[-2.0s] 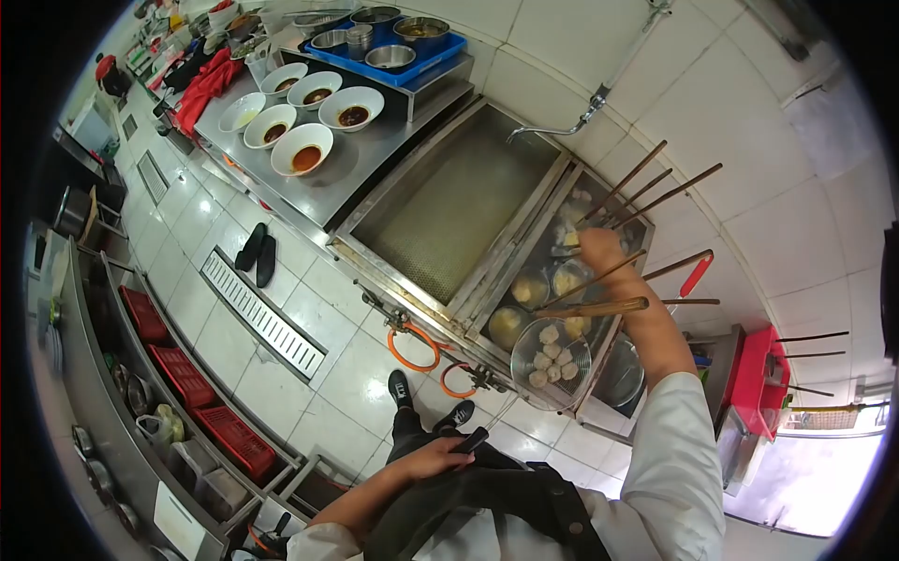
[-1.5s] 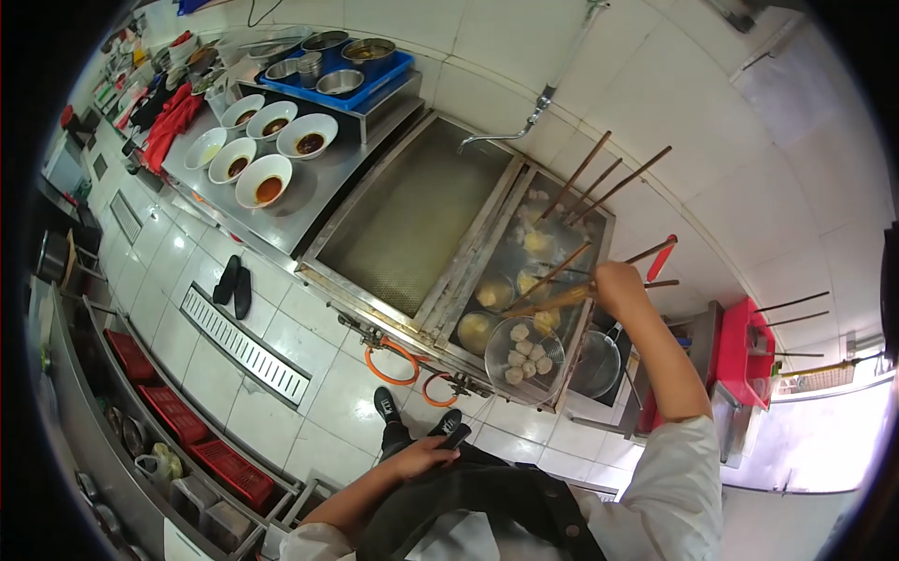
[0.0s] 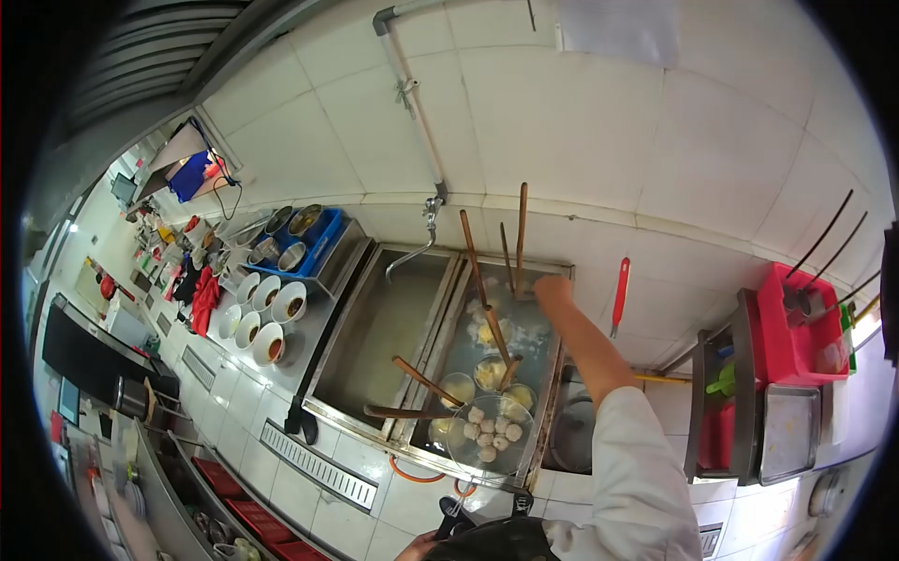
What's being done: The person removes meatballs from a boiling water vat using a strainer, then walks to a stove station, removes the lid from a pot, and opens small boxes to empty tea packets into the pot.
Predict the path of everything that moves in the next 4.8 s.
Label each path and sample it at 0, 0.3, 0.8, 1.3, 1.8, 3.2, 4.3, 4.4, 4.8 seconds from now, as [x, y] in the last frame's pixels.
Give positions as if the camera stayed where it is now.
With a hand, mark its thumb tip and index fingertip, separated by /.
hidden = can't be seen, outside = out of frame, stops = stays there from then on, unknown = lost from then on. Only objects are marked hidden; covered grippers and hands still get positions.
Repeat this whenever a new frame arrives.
metal tongs: [525, 292] [533, 294] [541, 290] [545, 293] [533, 403] [552, 282] [525, 413] [553, 383] [542, 290]
right hand: [550, 297]/[548, 296] [556, 294]/[555, 292] [561, 290]/[563, 288] [562, 299]/[567, 295] [566, 413]/[575, 392] [566, 283]/[571, 278] [561, 416]/[572, 396] [575, 395]/[586, 378] [559, 292]/[560, 290]

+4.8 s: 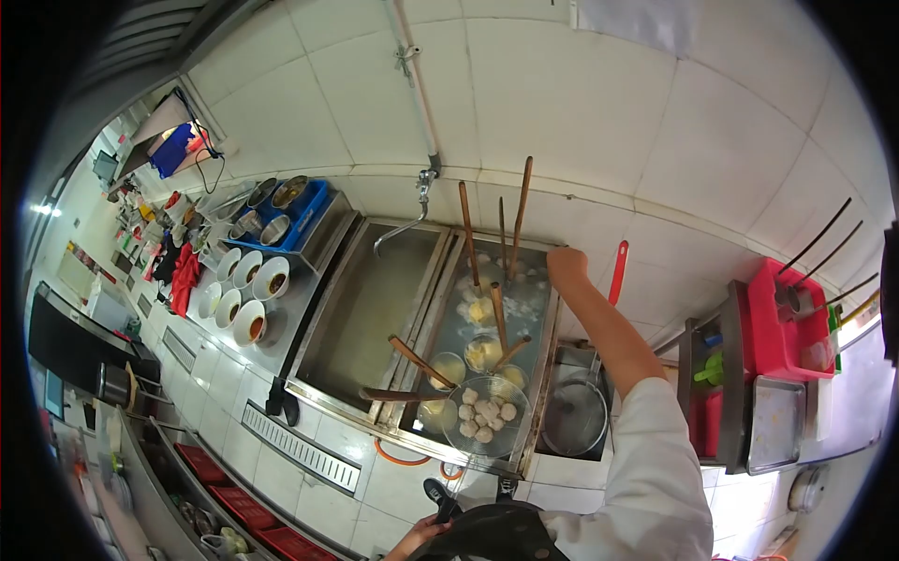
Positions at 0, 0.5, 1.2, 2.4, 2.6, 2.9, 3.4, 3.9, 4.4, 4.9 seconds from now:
metal tongs: [541, 269] [539, 266] [581, 325] [524, 403] [566, 344] [543, 273] [540, 280] [514, 415] [536, 279] [541, 281]
right hand: [559, 272]/[560, 269] [557, 271]/[559, 268] [597, 332]/[604, 321] [563, 403]/[566, 382] [582, 356]/[591, 336] [559, 277]/[562, 274] [554, 286]/[560, 284] [550, 428]/[567, 405] [545, 282]/[562, 290] [550, 282]/[570, 271]

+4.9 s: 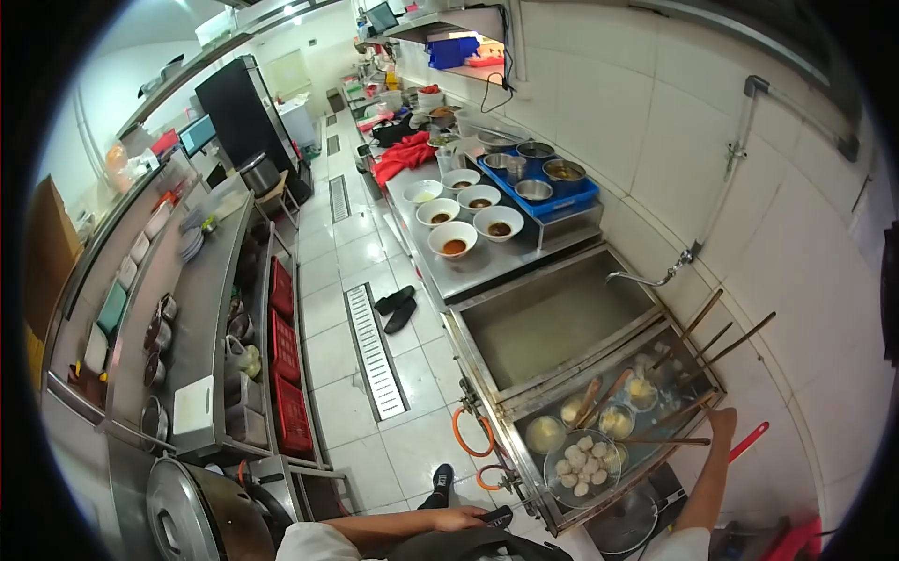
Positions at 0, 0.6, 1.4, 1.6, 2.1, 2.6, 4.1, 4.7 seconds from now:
metal tongs: [701, 405] [636, 497] [696, 387] [701, 400] [627, 501] [703, 446] [643, 496] [630, 439]
left hand: [487, 527]/[493, 529] [490, 528]/[491, 529] [494, 525]/[498, 524] [491, 524]/[495, 523] [492, 526]/[490, 524] [480, 535]/[479, 531] [483, 531]/[482, 526] [463, 512]/[464, 508]
right hand: [707, 413]/[723, 415] [661, 521]/[668, 523] [699, 396]/[709, 401] [707, 413]/[713, 417] [640, 525]/[653, 522] [704, 468]/[718, 464] [655, 521]/[667, 518] [622, 471]/[639, 475]

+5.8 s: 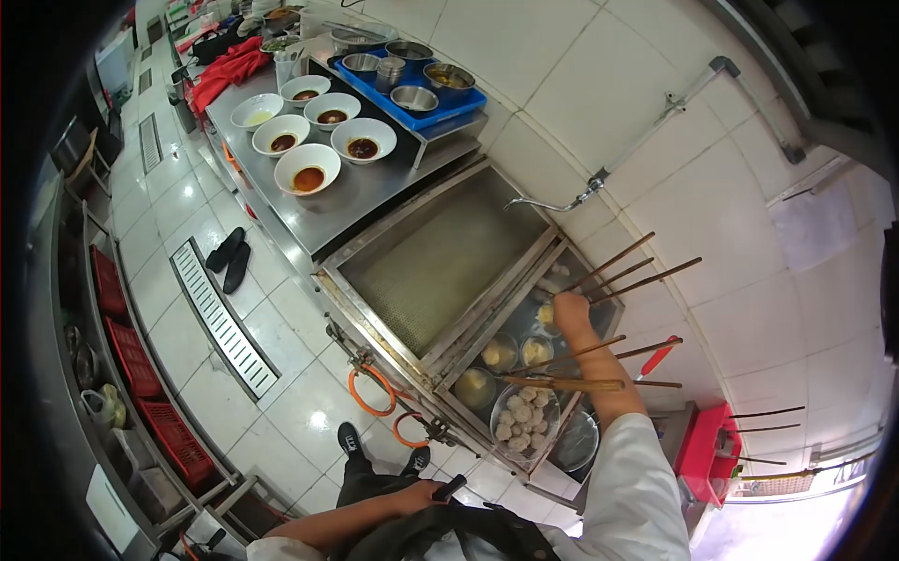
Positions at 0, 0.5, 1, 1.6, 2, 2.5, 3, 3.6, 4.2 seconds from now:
wire mesh strainer with black handle: [524, 418] [528, 421] [537, 427] [538, 458] [282, 494] [95, 442] [53, 377] [90, 151] [122, 81]
metal tongs: [545, 295] [572, 324] [577, 450] [623, 472] [315, 549] [106, 482] [109, 514] stops
batch of meatballs: [524, 418] [528, 421] [535, 427] [538, 458] [282, 494] [95, 443] [53, 376] [90, 151] [122, 80]
left hand: [448, 506]/[445, 501] [451, 512]/[448, 506] [462, 515]/[458, 511] [434, 559]/[433, 553] unknown
right hand: [563, 308]/[563, 309] [594, 338]/[600, 335] [602, 479]/[612, 467] [659, 523]/[658, 520] unknown

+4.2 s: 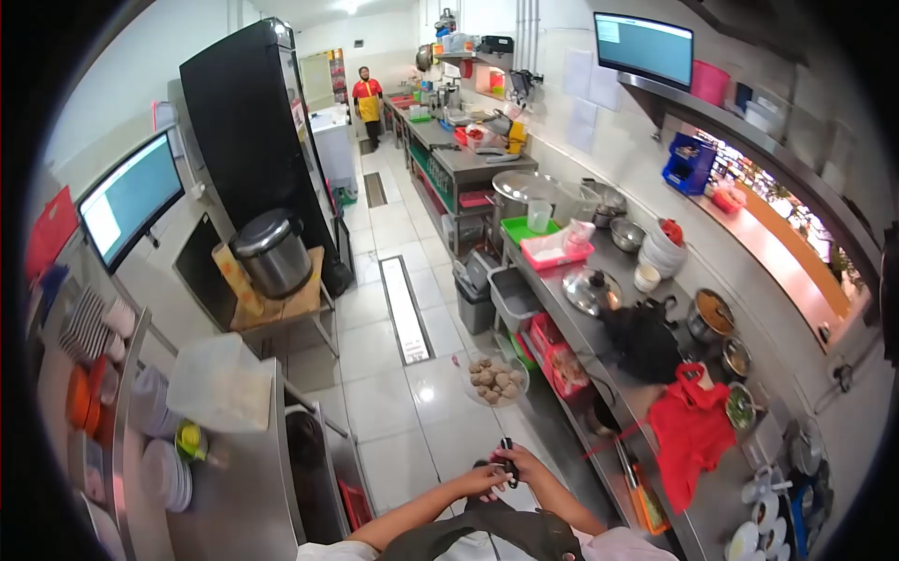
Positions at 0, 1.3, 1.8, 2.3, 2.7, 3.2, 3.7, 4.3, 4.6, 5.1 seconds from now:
wire mesh strainer with black handle: [496, 381] hidden hidden hidden [521, 297] [523, 284] [427, 528] hidden hidden hidden
left hand: [510, 476]/[505, 481] [480, 288]/[483, 291] [498, 278]/[497, 282] [512, 274]/[514, 275] [500, 276]/[501, 282] [503, 288]/[504, 294] [557, 428]/[557, 434] outside outside unknown
right hand: [498, 451]/[498, 450] [517, 282]/[525, 284] unknown

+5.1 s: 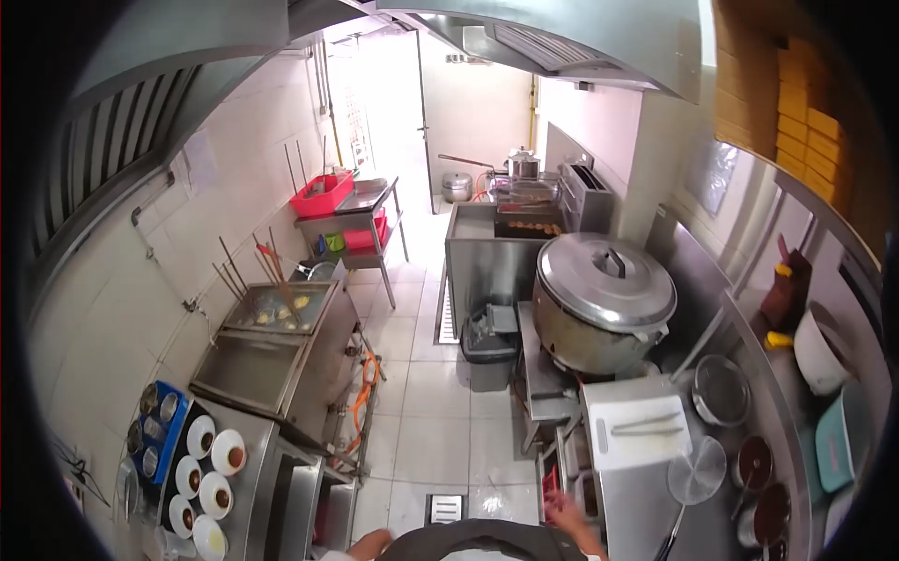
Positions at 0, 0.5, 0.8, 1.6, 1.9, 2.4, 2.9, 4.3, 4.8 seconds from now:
flat steel stockpot lid: hidden hidden [522, 157] [522, 157] [522, 157] [522, 157] [522, 157] [529, 142] [481, 155]
reddish-brown cloth: hidden hidden hidden [487, 219] [487, 219] [489, 218] [472, 206] [532, 146] [478, 162]
left hand: [388, 543]/[393, 533] [372, 390]/[371, 392] [377, 302]/[378, 304] [394, 221]/[395, 225] [427, 181]/[428, 183] [446, 173]/[447, 176] [467, 167]/[468, 169] [467, 165]/[467, 166] [484, 169]/[490, 170]
right hand: [543, 509]/[550, 495] [433, 333]/[435, 329] [425, 257]/[430, 257] [432, 210]/[435, 211] [433, 202]/[436, 205] [478, 197]/[486, 199] [476, 182]/[477, 188] [521, 131]/[523, 130] [479, 145]/[481, 144]

